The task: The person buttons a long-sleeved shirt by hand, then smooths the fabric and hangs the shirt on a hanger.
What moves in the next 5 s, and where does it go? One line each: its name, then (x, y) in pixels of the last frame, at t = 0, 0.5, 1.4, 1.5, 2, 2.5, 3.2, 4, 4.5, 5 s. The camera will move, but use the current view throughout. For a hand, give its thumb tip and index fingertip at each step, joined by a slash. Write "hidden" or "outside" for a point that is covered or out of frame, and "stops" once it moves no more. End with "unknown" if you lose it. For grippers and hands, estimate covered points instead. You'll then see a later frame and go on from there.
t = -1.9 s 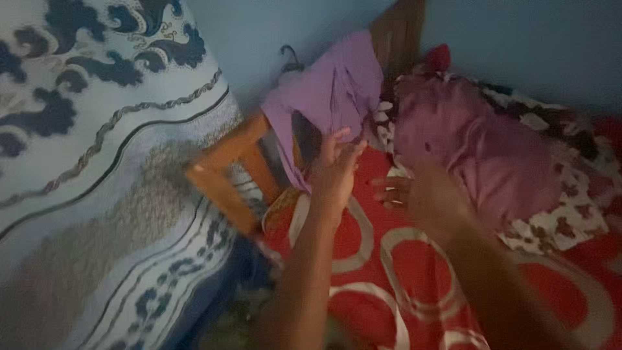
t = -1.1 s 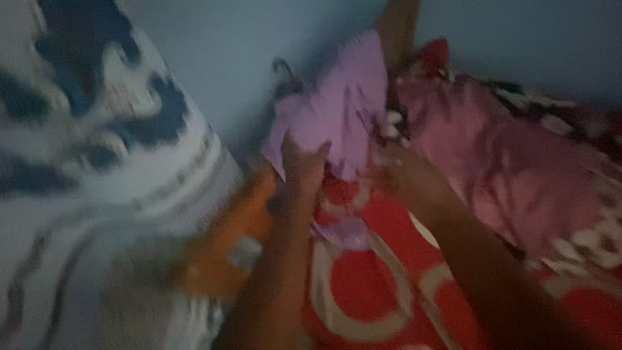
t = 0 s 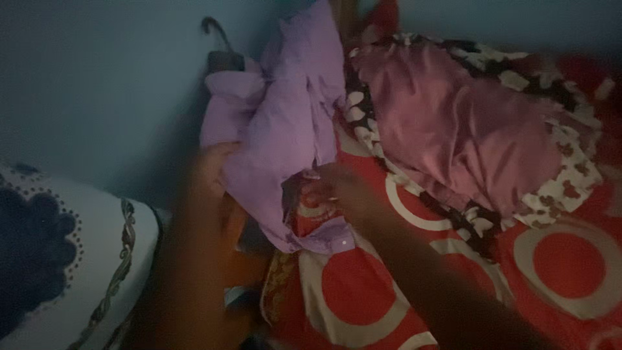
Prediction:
purple long-sleeved shirt on a hanger: (282, 131) (284, 130) (337, 194) (364, 198) (505, 276) outside outside (574, 320) (532, 299) (536, 298)
left hand: (229, 137)/(224, 149) (220, 151)/(212, 162) (276, 173)/(253, 165) (282, 174)/(254, 164) (499, 223)/(445, 178) (586, 303)/(505, 221) outside/(576, 313) (575, 301)/(561, 250) (501, 347)/(506, 323) (538, 305)/(530, 290)
right hand: (320, 170)/(311, 176) (344, 180)/(332, 178) (466, 109)/(585, 20) (526, 113)/outside outside outside unknown

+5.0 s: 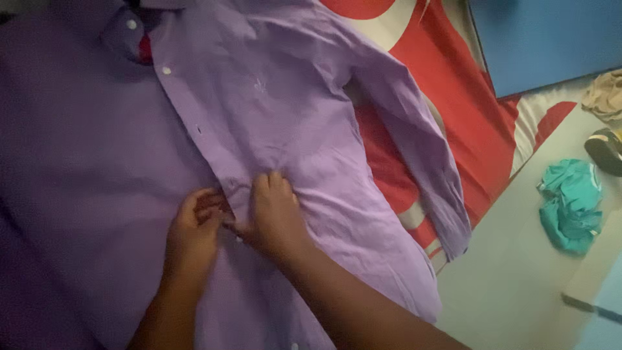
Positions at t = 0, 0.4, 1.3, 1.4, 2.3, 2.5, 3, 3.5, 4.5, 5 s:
purple long-sleeved shirt on a hanger: (224, 190) (230, 184) (221, 177) (219, 179) (223, 185) (225, 179) stops
left hand: (224, 209)/(210, 187) (215, 203)/(209, 183) (172, 142)/(178, 129) (175, 137)/(178, 133) (186, 138)/(189, 136) (185, 134)/(189, 133) (191, 137)/(194, 130) (188, 144)/(193, 131) (192, 143)/(191, 128) (192, 113)/(192, 132)
right hand: (237, 224)/(256, 183) (262, 197)/(264, 190) (184, 133)/(197, 100) (184, 135)/(199, 101) (207, 126)/(210, 126) (207, 124)/(215, 124) (199, 118)/(204, 124) (209, 118)/(215, 116) (200, 115)/(210, 136) (198, 124)/(203, 123)

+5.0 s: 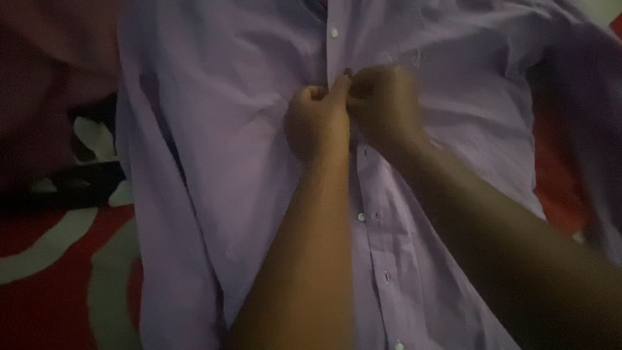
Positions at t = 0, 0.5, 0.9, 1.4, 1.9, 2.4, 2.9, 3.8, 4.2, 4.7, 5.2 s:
left hand: (345, 78)/(331, 98) (326, 108)/(330, 94) (333, 108)/(331, 93) (324, 107)/(329, 93) (337, 90)/(333, 102) (332, 95)/(328, 100) (324, 98)/(304, 93) (321, 103)/(311, 91) (329, 100)/(309, 92) (328, 111)/(307, 95) (326, 118)/(315, 92)
right hand: (343, 92)/(347, 91) (349, 94)/(347, 90) (349, 91)/(348, 93) (343, 85)/(344, 89) (343, 90)/(346, 96) (342, 106)/(345, 106) (345, 100)/(348, 99) (336, 134)/(333, 97) (339, 111)/(348, 103) (348, 108)/(353, 107) (339, 119)/(341, 101)

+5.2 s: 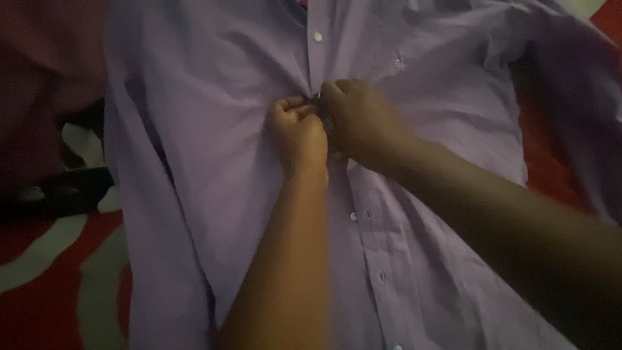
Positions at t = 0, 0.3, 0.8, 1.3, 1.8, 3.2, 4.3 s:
left hand: (312, 121)/(301, 97) (313, 109)/(307, 107) (309, 95)/(314, 108) (317, 99)/(326, 111) (315, 95)/(320, 103) (318, 94)/(328, 112) (319, 109)/(321, 110)
right hand: (325, 122)/(327, 104) (329, 125)/(342, 116) (322, 119)/(318, 89) (326, 128)/(337, 105) (329, 124)/(338, 106) (327, 117)/(334, 99) (324, 144)/(337, 119)

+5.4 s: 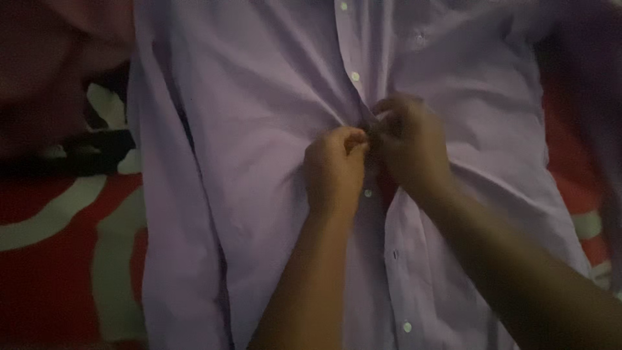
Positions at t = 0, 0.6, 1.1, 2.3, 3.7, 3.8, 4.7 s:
purple long-sleeved shirt on a hanger: (365, 138) (365, 141) (369, 138) (362, 139) (350, 140) (349, 139) (353, 135)
left hand: (365, 142)/(362, 133) (355, 146)/(356, 139) (359, 144)/(357, 136) (351, 140)/(351, 129) (339, 142)/(325, 130) (338, 139)/(325, 127) (348, 134)/(349, 144)
right hand: (371, 125)/(378, 111) (376, 142)/(376, 149) (380, 140)/(373, 141) (367, 146)/(367, 142) (353, 152)/(351, 142) (355, 152)/(361, 145) (367, 154)/(352, 130)

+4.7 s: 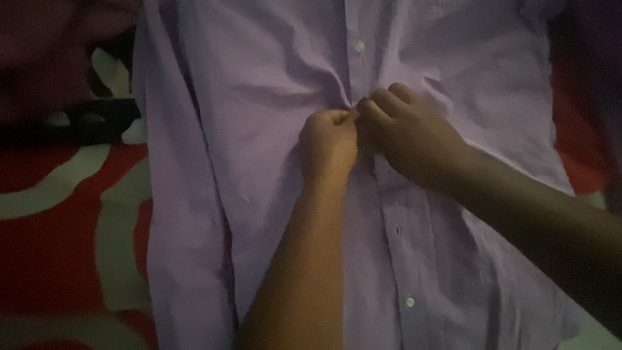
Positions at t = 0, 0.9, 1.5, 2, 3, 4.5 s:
purple long-sleeved shirt on a hanger: (362, 115) (372, 120) (368, 120) (366, 120) (371, 127) (364, 124)
left hand: (356, 113)/(356, 125) (370, 135)/(367, 126) (358, 183)/(360, 169) (366, 182)/(361, 176) (364, 185)/(362, 178) (370, 171)/(351, 166)
right hand: (375, 134)/(360, 109) (377, 113)/(375, 127) (373, 176)/(388, 164) (399, 172)/(400, 177) (395, 192)/(383, 185) (384, 215)/(389, 199)

